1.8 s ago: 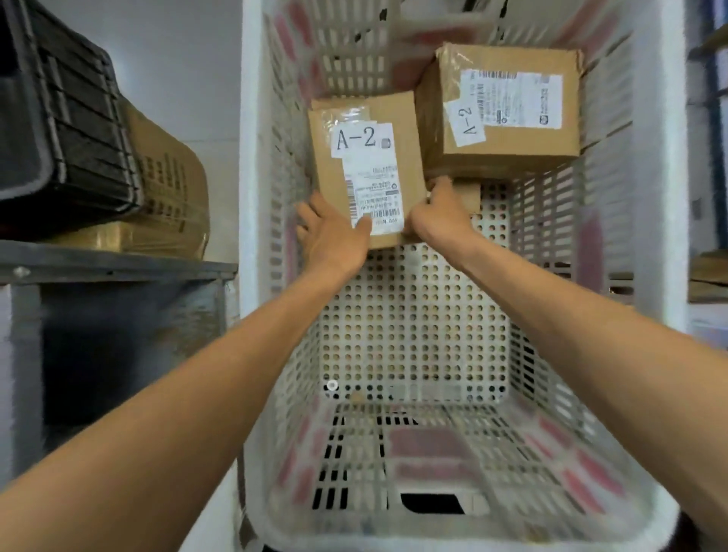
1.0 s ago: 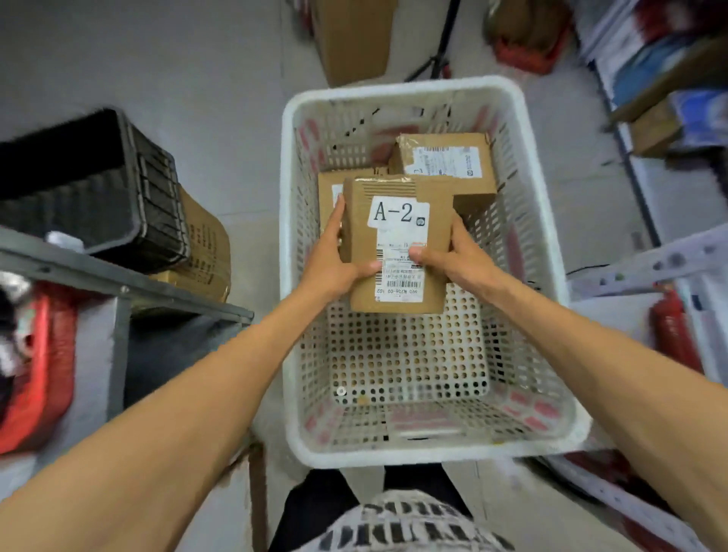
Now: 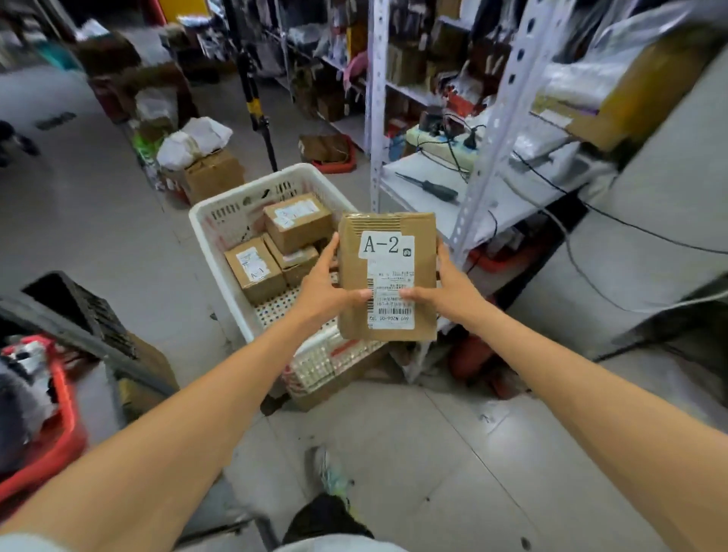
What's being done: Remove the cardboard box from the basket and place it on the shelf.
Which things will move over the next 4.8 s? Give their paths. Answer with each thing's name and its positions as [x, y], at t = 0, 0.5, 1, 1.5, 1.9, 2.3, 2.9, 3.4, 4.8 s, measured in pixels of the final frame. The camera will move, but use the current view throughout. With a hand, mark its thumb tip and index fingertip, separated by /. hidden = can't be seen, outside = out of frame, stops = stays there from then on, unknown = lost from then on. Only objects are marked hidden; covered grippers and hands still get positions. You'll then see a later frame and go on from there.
cardboard box with large A-2 label: [388, 275] [677, 374] outside outside outside outside outside outside hidden
left hand: [377, 292]/[337, 234] [655, 386]/[631, 292] outside outside outside outside outside outside [518, 323]/[500, 305]
right hand: [394, 292]/[426, 233] [683, 405]/outside outside outside outside outside outside outside [564, 313]/[543, 288]

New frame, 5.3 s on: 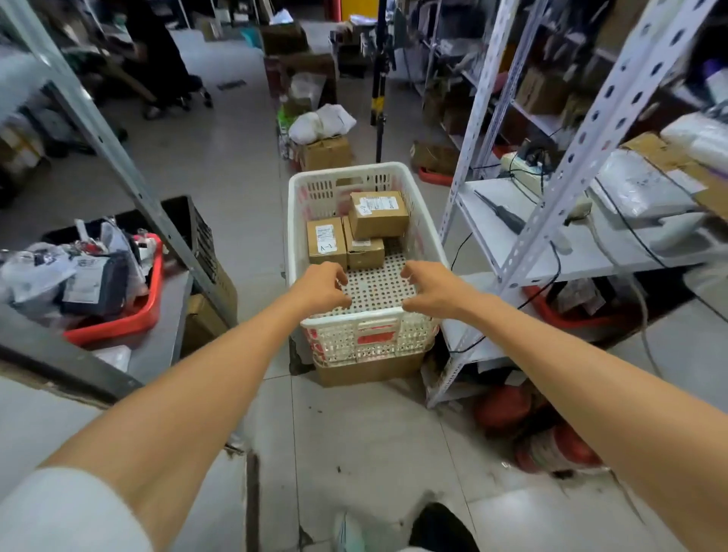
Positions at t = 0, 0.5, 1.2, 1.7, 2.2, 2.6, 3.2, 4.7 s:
cardboard box with tilted A-2 sticker: [378, 214] [378, 214] [378, 214] [376, 211] [366, 233] [367, 243] [366, 204] outside
left hand: [353, 301]/[347, 281] [332, 243]/[327, 233] [347, 228]/[345, 224] [366, 219]/[350, 222] [363, 225]/[342, 219] [362, 240]/[344, 224] [357, 208]/[337, 179] outside
right hand: [407, 299]/[402, 273] [385, 237]/[388, 224] [373, 233]/[386, 225] [366, 206]/[376, 189] [355, 212]/[379, 228] [363, 244]/[378, 231] [361, 211]/[383, 187] outside

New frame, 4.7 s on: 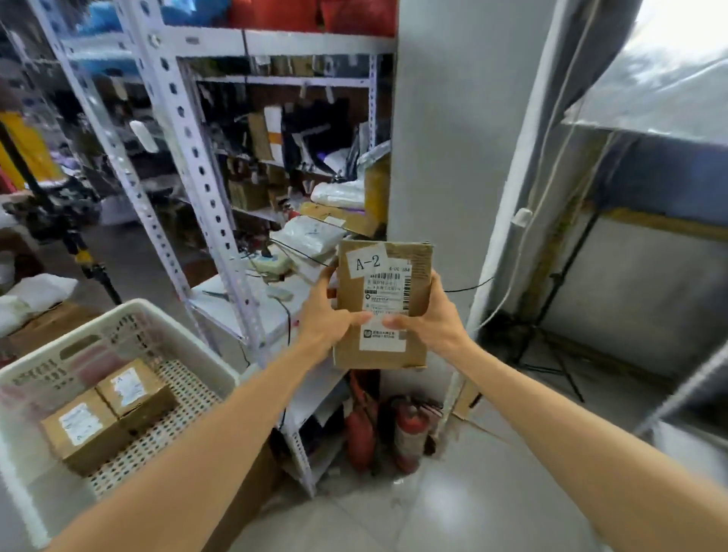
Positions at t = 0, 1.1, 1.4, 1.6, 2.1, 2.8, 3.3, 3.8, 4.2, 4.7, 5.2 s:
cardboard box with tilted A-2 sticker: [383, 304] [727, 300] outside outside outside outside outside hidden hidden hidden hidden
left hand: [374, 313]/[338, 263] [705, 310]/[712, 270] outside outside outside outside [688, 299]/[702, 284] [481, 322]/[477, 309] [302, 389]/[295, 372] [114, 448]/[94, 430] [70, 414]/[57, 408]
right hand: [383, 321]/[415, 267] [708, 320]/outside outside outside outside outside [706, 307]/[725, 300] [507, 318]/[506, 303] [333, 366]/[328, 348] [142, 420]/[131, 403] [114, 381]/[110, 371]

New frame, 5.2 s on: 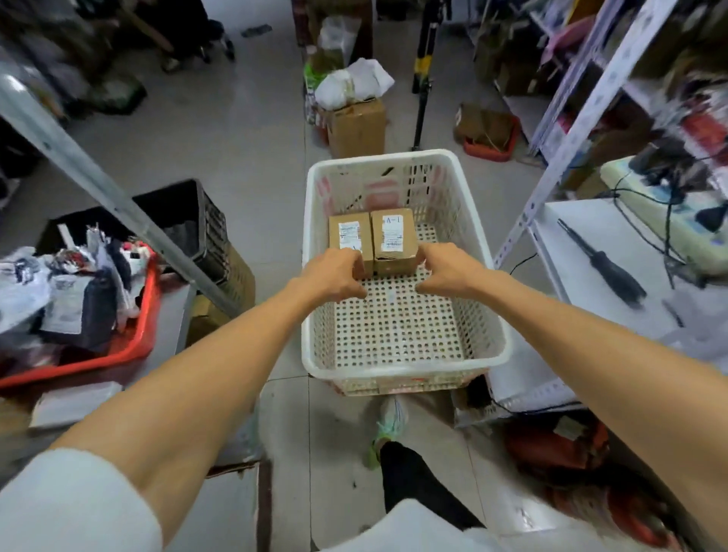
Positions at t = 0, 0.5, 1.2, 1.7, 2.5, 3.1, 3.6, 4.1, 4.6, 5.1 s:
cardboard box with A-1 at label top: [394, 239] [394, 239] [394, 235] [408, 269] [400, 286] [397, 172] [473, 206] outside outside hidden
left hand: [369, 292]/[361, 272] [374, 246]/[371, 235] [386, 250]/[377, 233] [396, 281]/[383, 265] [389, 289]/[372, 260] [363, 195]/[350, 120] [428, 267]/[389, 106] outside/[725, 379] unknown
right hand: [419, 287]/[417, 268] [424, 227]/[421, 216] [393, 239]/[415, 222] [409, 275]/[428, 248] [395, 291]/[418, 268] [377, 197]/[432, 149] [444, 282]/[577, 160] outside unknown

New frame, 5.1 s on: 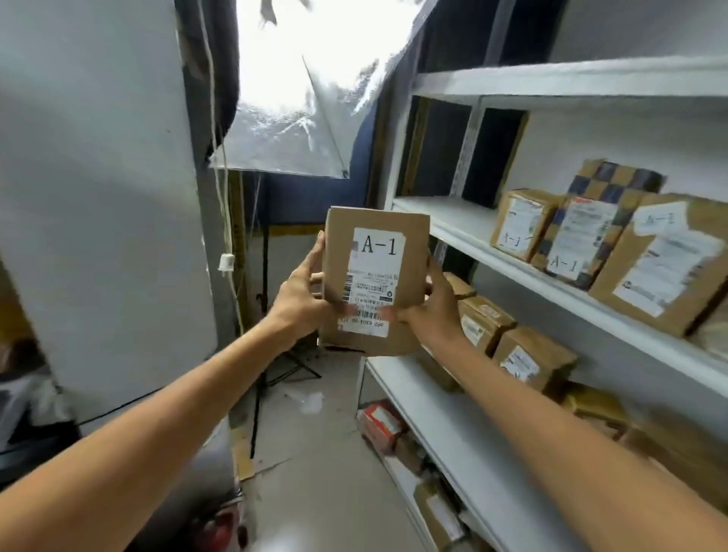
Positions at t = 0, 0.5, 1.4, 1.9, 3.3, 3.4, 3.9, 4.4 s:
cardboard box with A-1 at label top: [374, 281] [438, 241] [459, 180] [478, 191] hidden hidden hidden hidden
left hand: [358, 313]/[324, 227] [419, 260]/[406, 197] [440, 185]/[444, 149] [457, 202]/[464, 177] [271, 308]/[264, 298] [237, 338]/[228, 328] outside unknown
right hand: [373, 313]/[416, 253] [435, 265]/[475, 223] [454, 197]/[496, 178] [467, 208]/[510, 188] [294, 291]/[284, 272] [267, 313]/[251, 291] [51, 535]/outside unknown

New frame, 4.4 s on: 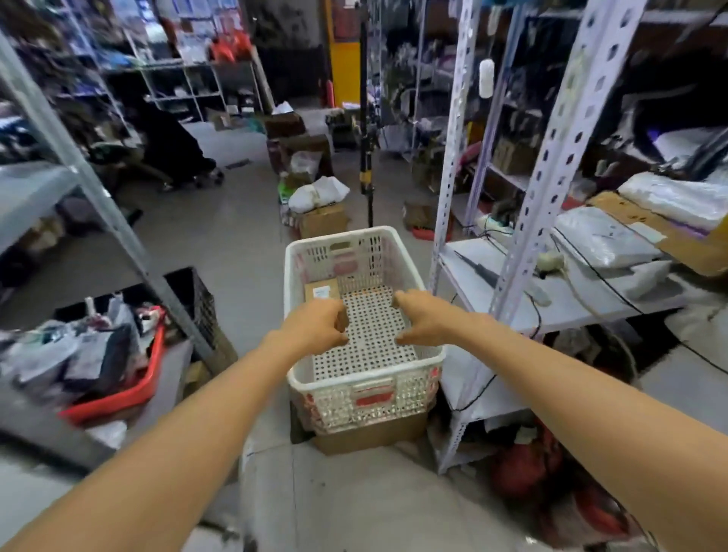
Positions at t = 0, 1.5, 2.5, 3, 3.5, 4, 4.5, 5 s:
cardboard box with A-1 at label bottom: [322, 293] [320, 289] [358, 334] [357, 299] [348, 234] [373, 277] [660, 383] hidden
left hand: [347, 338]/[344, 326] [330, 317]/[321, 312] [361, 351]/[341, 343] [354, 315]/[339, 298] [342, 251]/[331, 218] [360, 294]/[347, 237] [603, 384]/[593, 293] outside
right hand: [392, 340]/[397, 310] [326, 308]/[341, 299] [363, 353]/[375, 343] [363, 318]/[376, 300] [354, 250]/[383, 225] [377, 292]/[427, 247] [649, 402]/outside unknown

